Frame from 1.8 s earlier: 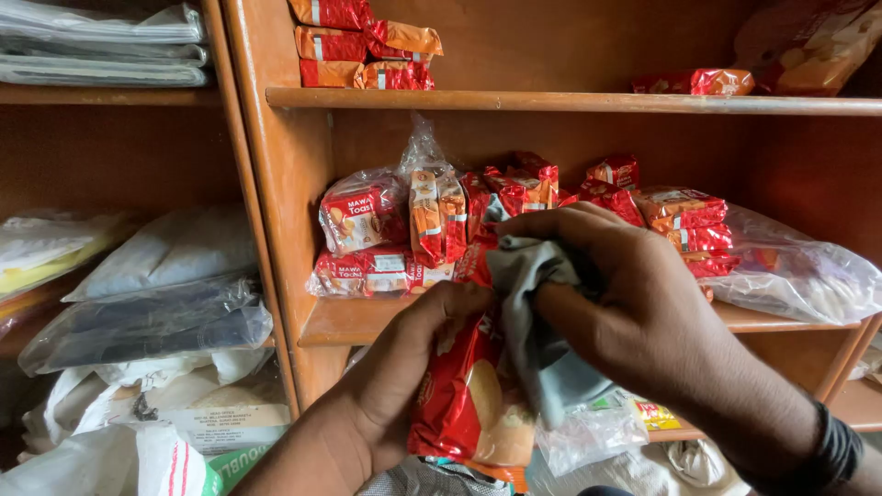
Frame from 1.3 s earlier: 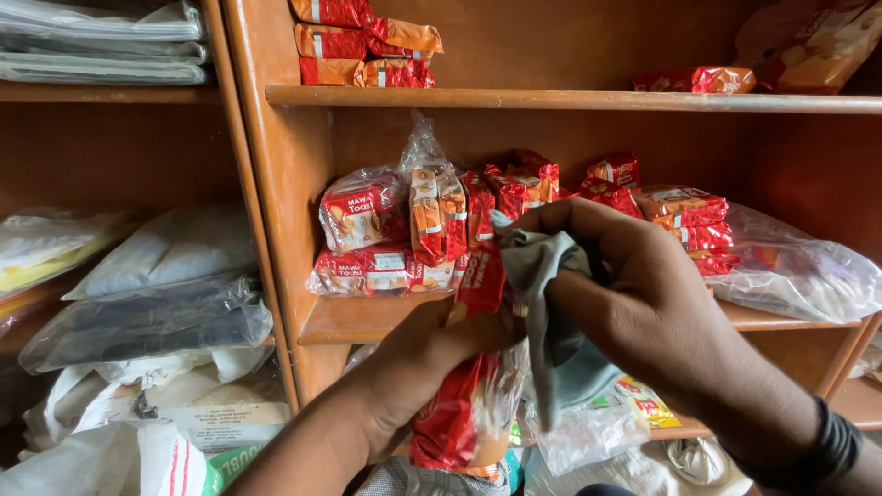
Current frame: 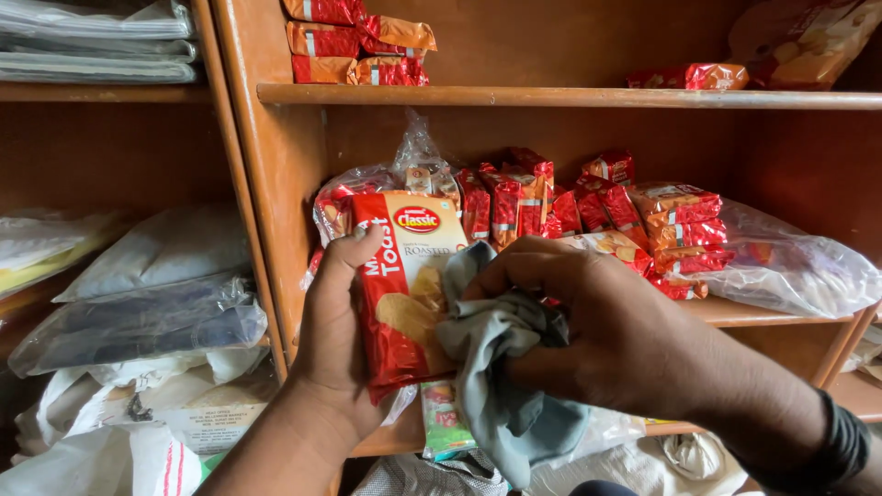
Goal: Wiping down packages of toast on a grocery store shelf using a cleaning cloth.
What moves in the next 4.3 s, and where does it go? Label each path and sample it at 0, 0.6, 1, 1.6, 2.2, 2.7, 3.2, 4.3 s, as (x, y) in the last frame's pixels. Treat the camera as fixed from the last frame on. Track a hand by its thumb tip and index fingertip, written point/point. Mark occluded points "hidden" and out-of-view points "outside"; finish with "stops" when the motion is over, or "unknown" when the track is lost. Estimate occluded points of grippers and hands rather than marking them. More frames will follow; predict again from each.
red and orange toast packet: (418, 293) (424, 294) (454, 317) (437, 308) (432, 318) (447, 373) (418, 286) (459, 361)
grey-blue cleaning cloth: (503, 355) (503, 309) (550, 316) (495, 338) (485, 301) (517, 313) (438, 366) (566, 306)
left hand: (369, 226)/(432, 221) (379, 240)/(435, 240) (402, 249)/(473, 257) (400, 265)/(455, 274) (404, 230)/(470, 256) (448, 259)/(506, 278) (402, 255)/(467, 276) (479, 325)/(511, 288)
right hand: (518, 375)/(475, 296) (511, 322)/(486, 254) (543, 300)/(513, 264) (495, 324)/(470, 275) (496, 339)/(473, 270) (538, 296)/(495, 232) (472, 420)/(414, 350) (575, 283)/(539, 254)

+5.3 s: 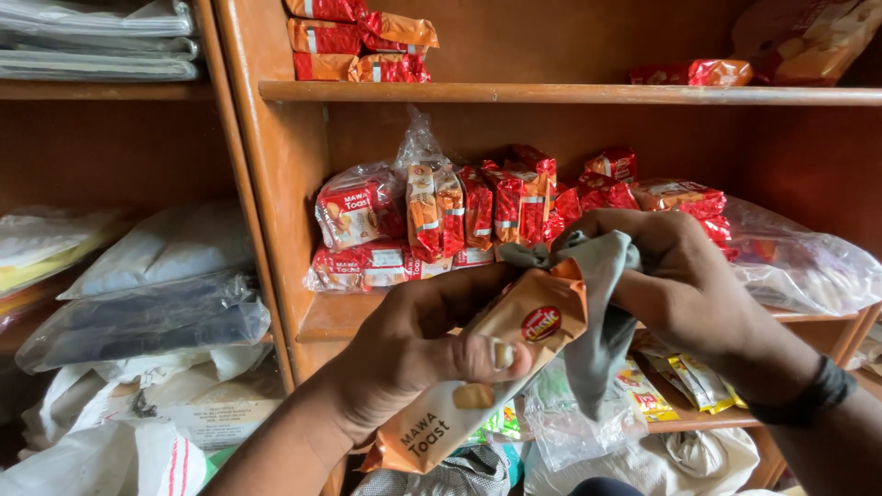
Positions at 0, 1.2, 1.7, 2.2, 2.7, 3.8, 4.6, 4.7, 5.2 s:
red and orange toast packet: (482, 369) (436, 337) (429, 305) (416, 291) (411, 304) (453, 344) (472, 348) (480, 356) (436, 323)
grey-blue cleaning cloth: (595, 296) (484, 305) (523, 350) (461, 391) (480, 390) (494, 337) (520, 338) (530, 314) (482, 361)
left hand: (501, 361)/(538, 289) (424, 243)/(468, 281) (382, 269)/(413, 273) (374, 269)/(422, 274) (375, 262)/(409, 267) (426, 240)/(479, 268) (446, 242)/(468, 261) (452, 257)/(480, 269) (421, 230)/(492, 274)
right hand: (598, 281)/(564, 264) (507, 352)/(470, 297) (548, 334)/(505, 291) (483, 425)/(436, 365) (492, 400)/(452, 351) (517, 329)/(483, 264) (546, 312)/(520, 263) (552, 283)/(534, 234) (511, 343)/(479, 281)

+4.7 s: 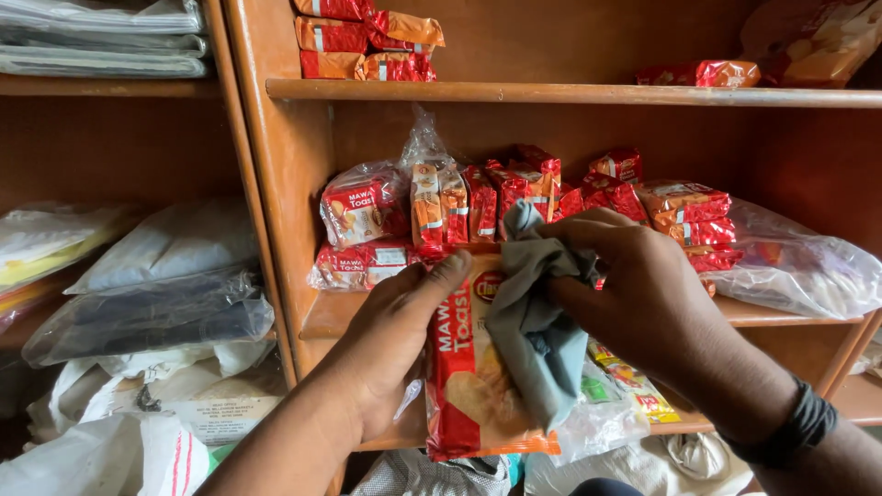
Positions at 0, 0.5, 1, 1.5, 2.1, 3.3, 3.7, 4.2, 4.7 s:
red and orange toast packet: (485, 355) (442, 322) (471, 360) (441, 354) (428, 311) (503, 376) (486, 359) (465, 339) (451, 378)
grey-blue cleaning cloth: (535, 314) (487, 360) (530, 294) (492, 354) (479, 372) (546, 301) (435, 346) (521, 292) (497, 331)
left hand: (458, 256)/(485, 269) (428, 229)/(498, 274) (468, 258)/(533, 287) (444, 244)/(500, 280) (410, 237)/(399, 271) (489, 266)/(526, 262) (363, 241)/(444, 256) (442, 242)/(497, 282) (461, 258)/(518, 278)
right hand: (557, 283)/(539, 234) (516, 342)/(485, 280) (547, 273)/(529, 254) (512, 330)/(489, 271) (493, 369)/(465, 317) (554, 266)/(548, 206) (459, 388)/(415, 312) (542, 272)/(541, 211) (508, 290)/(483, 228)

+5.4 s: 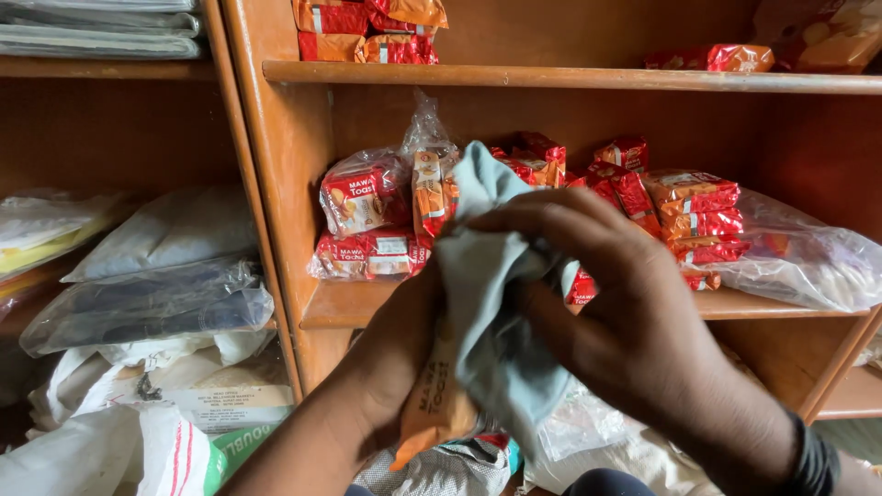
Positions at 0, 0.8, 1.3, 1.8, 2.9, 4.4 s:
red and orange toast packet: (448, 365) (466, 371) (468, 368) (480, 366) (487, 374) (415, 313)
grey-blue cleaning cloth: (496, 296) (554, 299) (567, 302) (586, 302) (627, 312) (471, 360)
left hand: (455, 254)/(509, 259) (514, 289)/(525, 280) (519, 311)/(516, 313) (530, 356)/(534, 314) (545, 350)/(555, 310) (369, 224)/(451, 263)
right hand: (531, 295)/(481, 227) (570, 235)/(523, 236) (568, 260)/(516, 253) (578, 267)/(536, 275) (616, 264)/(610, 292) (474, 383)/(444, 321)

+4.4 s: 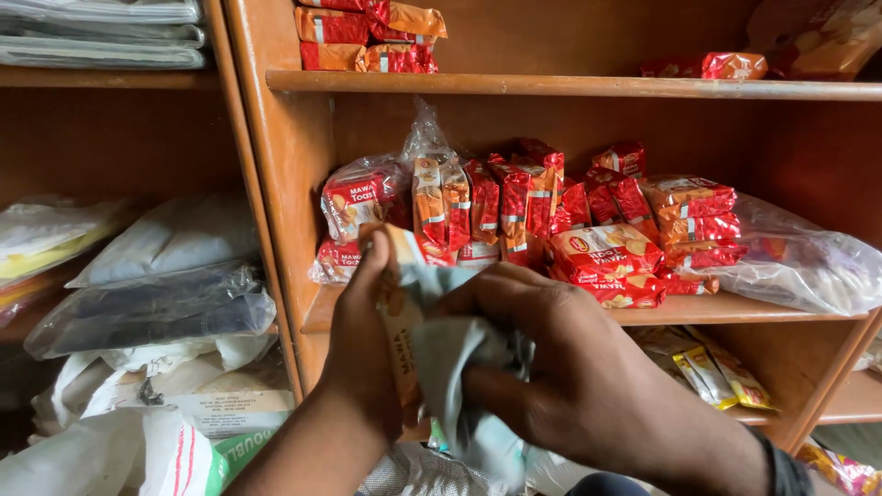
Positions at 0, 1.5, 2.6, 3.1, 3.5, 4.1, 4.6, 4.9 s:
red and orange toast packet: (413, 320) (441, 331) (461, 376) (412, 292) (467, 359) (456, 340) (420, 308) (491, 342)
grey-blue cleaning cloth: (469, 365) (504, 315) (494, 315) (446, 384) (523, 297) (523, 289) (516, 344) (550, 256)
left hand: (368, 232)/(449, 270) (400, 215)/(476, 250) (458, 256)/(517, 265) (351, 197)/(477, 246) (459, 237)/(522, 254) (439, 244)/(478, 269) (365, 210)/(461, 249) (472, 279)/(496, 275)
right hand: (472, 388)/(442, 327) (490, 326)/(463, 251) (519, 292)/(498, 212) (491, 418)/(422, 351) (547, 282)/(507, 216) (550, 278)/(525, 209) (532, 319)/(495, 295) (564, 247)/(545, 217)

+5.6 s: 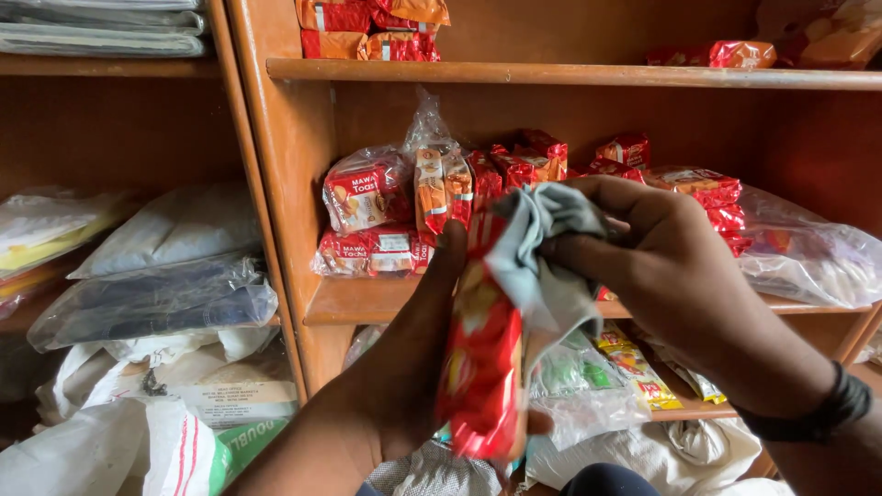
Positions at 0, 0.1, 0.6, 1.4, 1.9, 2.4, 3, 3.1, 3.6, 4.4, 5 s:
red and orange toast packet: (485, 338) (501, 352) (453, 331) (487, 340) (426, 287) (425, 280) (450, 287) (422, 272) (481, 304) (475, 328) (479, 316)
grey-blue cleaning cloth: (544, 255) (562, 262) (518, 320) (539, 278) (499, 346) (510, 311) (541, 299) (533, 332) (581, 255) (586, 262) (574, 284)
left hand: (445, 232)/(539, 260) (480, 242)/(558, 304) (419, 218)/(507, 245) (449, 215)/(543, 247) (386, 223)/(452, 230) (385, 221)/(455, 227) (404, 223)/(463, 225) (378, 220)/(442, 220) (431, 234)/(494, 250) (455, 261)/(480, 247) (496, 297)/(482, 218)
right hand: (554, 247)/(534, 209) (559, 260)/(546, 220) (509, 322)/(488, 286) (542, 284)/(511, 237) (502, 361)/(466, 317) (501, 314)/(480, 271) (535, 287)/(509, 245) (519, 331)/(482, 277) (577, 218)/(550, 204) (566, 229)/(564, 203) (561, 258)/(546, 238)

